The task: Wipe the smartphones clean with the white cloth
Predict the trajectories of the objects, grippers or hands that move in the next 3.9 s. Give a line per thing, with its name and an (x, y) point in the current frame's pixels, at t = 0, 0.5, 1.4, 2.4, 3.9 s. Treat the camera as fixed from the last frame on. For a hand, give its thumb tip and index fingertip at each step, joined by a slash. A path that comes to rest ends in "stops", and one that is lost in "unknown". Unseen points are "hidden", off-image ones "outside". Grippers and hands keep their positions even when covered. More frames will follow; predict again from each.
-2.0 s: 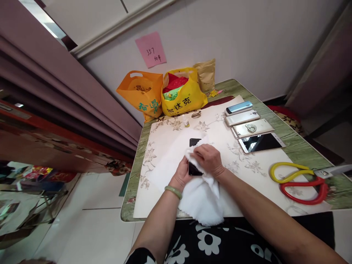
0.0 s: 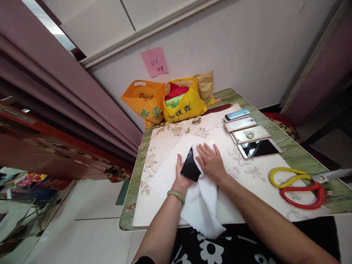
black-screen smartphone: (191, 164) (193, 164) (189, 156) (189, 156) (189, 160)
left hand: (181, 154)/(196, 152) (181, 154)/(197, 151) (179, 156)/(192, 156) (177, 155)/(190, 157) (184, 156)/(189, 153)
right hand: (197, 157)/(195, 147) (198, 156)/(197, 146) (188, 179)/(179, 167) (190, 174)/(181, 166) (196, 162)/(192, 159)

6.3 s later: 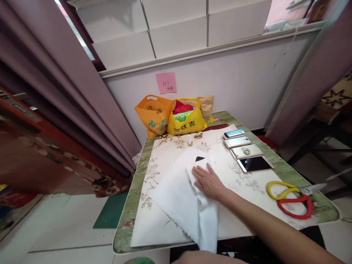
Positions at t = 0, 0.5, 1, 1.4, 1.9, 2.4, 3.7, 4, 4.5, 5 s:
white cloth: (206, 208) (205, 199) (208, 204) (207, 203) (205, 193) (201, 193) (199, 188) (198, 192) (199, 194) (200, 190)
right hand: (198, 177)/(194, 166) (201, 171)/(198, 162) (201, 175)/(197, 165) (208, 176)/(202, 168) (224, 165)/(220, 159) (203, 174)/(201, 164) (200, 168)/(196, 164) (194, 179)/(188, 177) (195, 177)/(189, 171) (198, 167)/(194, 159)

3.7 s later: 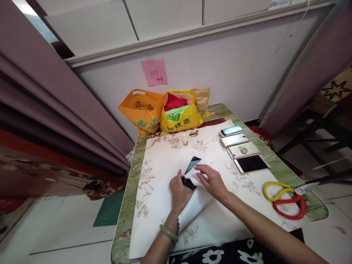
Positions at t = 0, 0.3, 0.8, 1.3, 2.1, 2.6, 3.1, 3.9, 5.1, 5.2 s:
white cloth: (196, 199) (196, 201) (196, 201) (197, 197) (199, 198) (198, 201) (197, 204) (198, 201) (197, 207) (197, 205)
right hand: (197, 176)/(192, 171) (191, 186)/(185, 184) (192, 184)/(186, 177) (195, 171)/(190, 163) (200, 178)/(193, 172) (202, 182)/(195, 176) (191, 188)/(184, 183) (193, 179)/(188, 170) (195, 187)/(188, 180) (195, 178)/(189, 172)

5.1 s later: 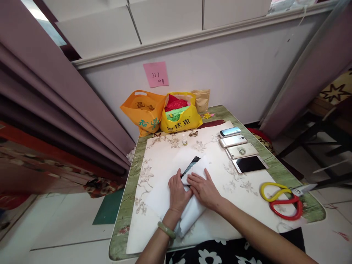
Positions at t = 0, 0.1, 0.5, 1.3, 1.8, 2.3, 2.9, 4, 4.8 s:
white cloth: (194, 205) (195, 203) (195, 205) (197, 199) (194, 206) (199, 197) (200, 197) (203, 202) (202, 210)
left hand: (191, 185)/(181, 170) (191, 186)/(180, 170) (193, 186)/(181, 170) (193, 185)/(182, 169) (188, 185)/(180, 169) (194, 186)/(180, 169) (195, 187)/(181, 169) (228, 233)/(231, 220) (193, 188)/(185, 176)
right hand: (192, 186)/(186, 179) (193, 177)/(187, 171) (198, 186)/(194, 179) (201, 167)/(198, 160) (187, 184)/(181, 178) (206, 172)/(203, 164) (210, 180)/(206, 177) (196, 181)/(192, 180) (200, 172)/(195, 164)

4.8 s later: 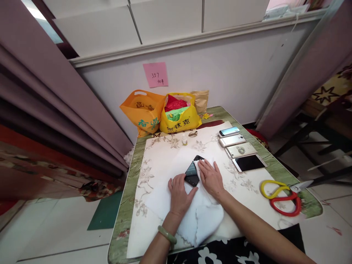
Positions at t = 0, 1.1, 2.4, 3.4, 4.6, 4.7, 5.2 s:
black-screen smartphone: (194, 171) (195, 173) (200, 173) (200, 173) (199, 176) (199, 176) (197, 173)
right hand: (201, 171)/(196, 163) (199, 173)/(197, 170) (205, 167)/(203, 159) (204, 169)/(200, 164) (204, 170)/(199, 159) (203, 170)/(198, 159) (201, 176)/(199, 175)

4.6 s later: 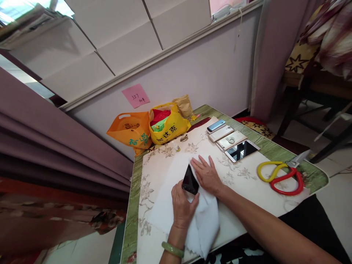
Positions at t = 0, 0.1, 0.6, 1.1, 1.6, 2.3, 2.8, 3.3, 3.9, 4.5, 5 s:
black-screen smartphone: (191, 178) (191, 179) (191, 176) (190, 175) (189, 176) (190, 173) (189, 178) (187, 186) (188, 181) (188, 177) (188, 176)
white cloth: (205, 214) (205, 213) (206, 213) (205, 214) (204, 215) (201, 207) (200, 208) (204, 216) (203, 212) stops
left hand: (195, 192)/(183, 181) (195, 192)/(183, 181) (194, 191)/(181, 181) (193, 190)/(181, 181) (194, 191)/(182, 181) (183, 190)/(185, 186) (182, 192)/(183, 185) (186, 193)/(188, 187) (185, 193)/(186, 185) stops
right hand: (196, 171)/(189, 162) (196, 171)/(189, 162) (195, 178)/(193, 178) (196, 176)/(192, 171) (193, 186)/(186, 181) (206, 162)/(203, 159) (206, 162)/(203, 158) (193, 182)/(184, 178) (197, 174)/(188, 166) (198, 172)/(194, 158) (198, 172)/(194, 160)

